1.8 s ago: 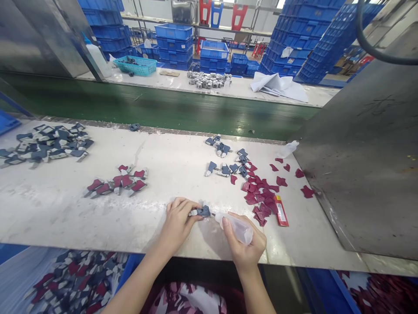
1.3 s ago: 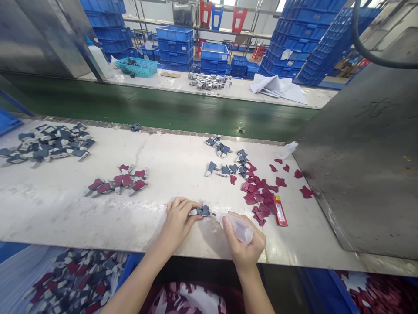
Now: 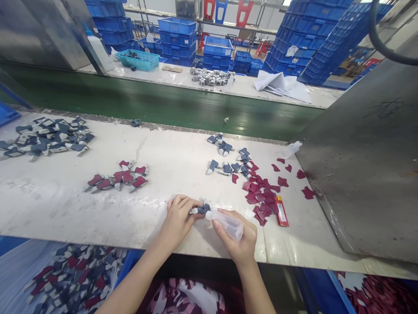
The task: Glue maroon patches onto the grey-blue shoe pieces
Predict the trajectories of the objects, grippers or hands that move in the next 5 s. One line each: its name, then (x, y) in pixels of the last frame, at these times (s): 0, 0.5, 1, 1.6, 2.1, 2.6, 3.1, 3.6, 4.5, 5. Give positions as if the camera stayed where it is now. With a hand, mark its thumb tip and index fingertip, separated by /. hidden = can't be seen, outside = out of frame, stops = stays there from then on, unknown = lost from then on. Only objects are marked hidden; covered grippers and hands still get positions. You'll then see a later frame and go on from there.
clear glue bottle with needle tip: (227, 224) (239, 228) (234, 207) (211, 186) stops
grey-blue shoe piece: (202, 209) (203, 209) (198, 208) (191, 210) (189, 209) (205, 213) (209, 222) (210, 225) (213, 230) (215, 231)
maroon patch: hidden hidden hidden hidden (262, 190) (215, 216) (211, 227) (211, 230) (215, 237) hidden
left hand: (198, 212)/(202, 209) (201, 213)/(202, 209) (195, 212)/(197, 208) (191, 214)/(189, 209) (189, 213)/(186, 208) (202, 218)/(202, 205) (202, 229)/(208, 216) (205, 233)/(209, 219) (213, 236)/(213, 224) (217, 238)/(215, 226)
right hand: (216, 220)/(217, 212) (227, 219)/(227, 217) (228, 206)/(240, 200) (233, 195)/(237, 186) (259, 187)/(258, 189) (224, 220)/(216, 213) (221, 227)/(223, 217) (223, 230)/(225, 217) (222, 236)/(219, 224) (223, 237)/(221, 230)

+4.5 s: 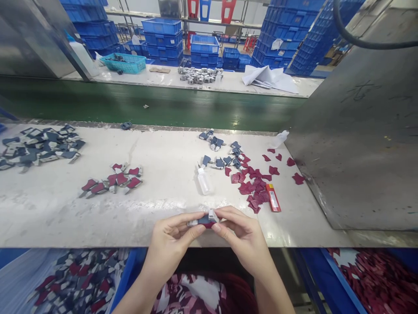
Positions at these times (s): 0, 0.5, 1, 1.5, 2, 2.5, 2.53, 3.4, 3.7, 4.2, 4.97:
grey-blue shoe piece: (206, 220) (208, 221) (208, 220) (207, 218) (207, 216) (207, 215) (207, 215) (209, 231) (206, 230) (201, 219) (199, 222)
left hand: (206, 225)/(206, 215) (210, 227)/(208, 216) (209, 225)/(207, 215) (210, 226)/(207, 215) (207, 222)/(203, 210) (205, 225)/(205, 210) (205, 224)/(204, 209) (207, 228)/(213, 225) (209, 231)/(210, 224) (202, 221)/(202, 210) (199, 223)/(200, 214)
right hand: (214, 225)/(211, 214) (216, 226)/(214, 219) (215, 223)/(213, 212) (215, 220)/(213, 210) (211, 222)/(211, 205) (210, 216)/(211, 210) (208, 217)/(210, 210) (206, 231)/(214, 224) (211, 230)/(210, 239) (205, 246)/(220, 199) (222, 219)/(216, 200)

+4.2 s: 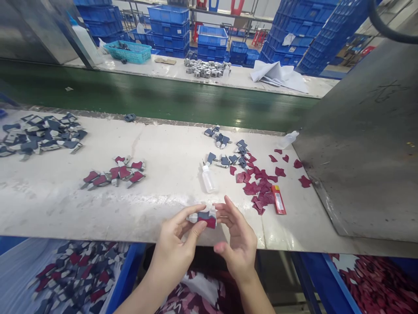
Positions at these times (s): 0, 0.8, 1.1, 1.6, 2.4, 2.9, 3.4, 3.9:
grey-blue shoe piece: (205, 217) (204, 221) (205, 227) (205, 227) (205, 230) (208, 231) (207, 229) (207, 222)
left hand: (207, 220)/(207, 209) (204, 222)/(204, 212) (207, 226)/(208, 219) (206, 228)/(208, 221) (207, 224)/(210, 225) (209, 221)/(216, 226) (207, 225)/(212, 218) (209, 225)/(218, 215)
right hand: (210, 246)/(227, 198) (228, 219)/(222, 199) (203, 244)/(208, 221) (203, 235)/(224, 210) (207, 234)/(209, 224) (213, 230)/(216, 235) (217, 228)/(213, 223) (213, 229)/(221, 208)

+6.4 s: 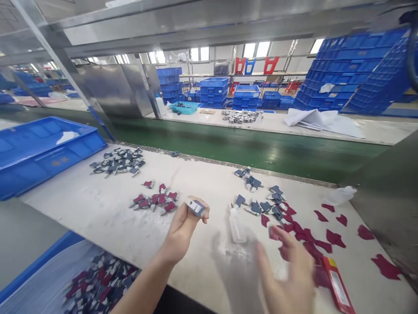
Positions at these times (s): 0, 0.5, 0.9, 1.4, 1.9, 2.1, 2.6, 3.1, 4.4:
clear glue bottle with needle tip: (236, 225) (238, 226) (255, 259) (256, 272) (257, 272) (256, 271) (257, 273) (257, 272) (258, 268)
grey-blue shoe piece: (196, 208) (184, 239) (191, 258) (196, 267) (196, 270) (192, 282) (193, 296) (198, 288) (148, 165)
left hand: (199, 207)/(206, 211) (183, 224)/(187, 246) (194, 229)/(191, 253) (201, 225)/(196, 258) (205, 226)/(199, 265) (193, 235)/(198, 280) outside/(194, 293) outside/(187, 297) (231, 174)/(238, 164)
right hand: (263, 247)/(272, 231) (234, 234)/(243, 228) (251, 269)/(249, 250) (255, 279)/(249, 259) (256, 280)/(251, 261) (257, 280)/(251, 261) (258, 281)/(251, 262) (258, 280)/(251, 263) (259, 277)/(246, 258)

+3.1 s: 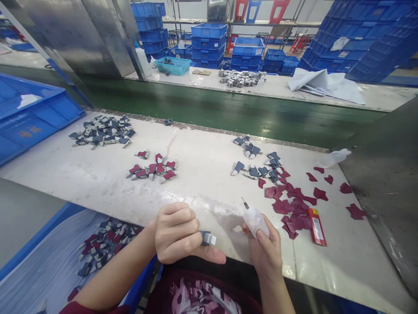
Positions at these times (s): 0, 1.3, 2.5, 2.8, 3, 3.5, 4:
clear glue bottle with needle tip: (255, 222) (256, 219) (257, 220) (255, 219) (256, 220) (277, 223) (274, 230)
grey-blue shoe piece: (207, 238) (135, 134) stops
grey-blue shoe piece: (238, 140) (238, 140) (221, 170) (220, 179) (221, 184) (226, 192) (232, 211)
left hand: (223, 261)/(195, 245) (229, 142)/(236, 131) (211, 166)/(218, 169) (211, 171)/(216, 176) (211, 172)/(217, 178) (222, 196)/(225, 190) (226, 213)/(229, 210)
right hand: (255, 228)/(248, 216) (258, 225)/(245, 213) (259, 227)/(245, 214) (258, 227)/(246, 215) (258, 226)/(247, 214) (276, 226)/(269, 212) (262, 222)/(268, 223)

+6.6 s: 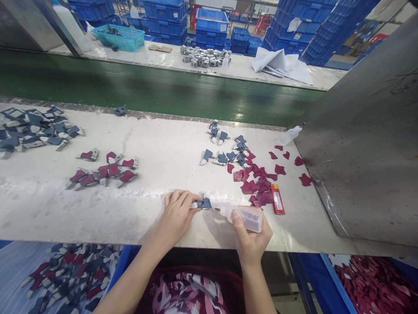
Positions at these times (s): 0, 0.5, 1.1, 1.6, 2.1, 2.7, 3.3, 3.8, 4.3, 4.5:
clear glue bottle with needle tip: (245, 218) (233, 215) (230, 213) (232, 215) (242, 217) (249, 207) (191, 182) stops
grey-blue shoe piece: (203, 204) (203, 204) (203, 204) (203, 204) (203, 203) (200, 203) (159, 202) (181, 204) (197, 204) (196, 205)
maroon patch: hidden hidden hidden hidden hidden hidden hidden (239, 175) (201, 210) (200, 209)
left hand: (198, 206)/(200, 202) (198, 207)/(200, 204) (198, 207)/(200, 203) (198, 207)/(200, 203) (197, 206)/(199, 203) (194, 205)/(198, 202) (153, 205)/(154, 200) (178, 207)/(176, 195) (195, 214)/(192, 196) (196, 216)/(193, 198)
right hand: (235, 211)/(238, 213) (222, 211)/(227, 209) (220, 210)/(225, 209) (223, 211)/(225, 212) (234, 211)/(235, 212) (241, 201)/(244, 202) (215, 180)/(229, 167) (236, 178)/(232, 178) (205, 210)/(206, 210) (205, 208)/(205, 210)

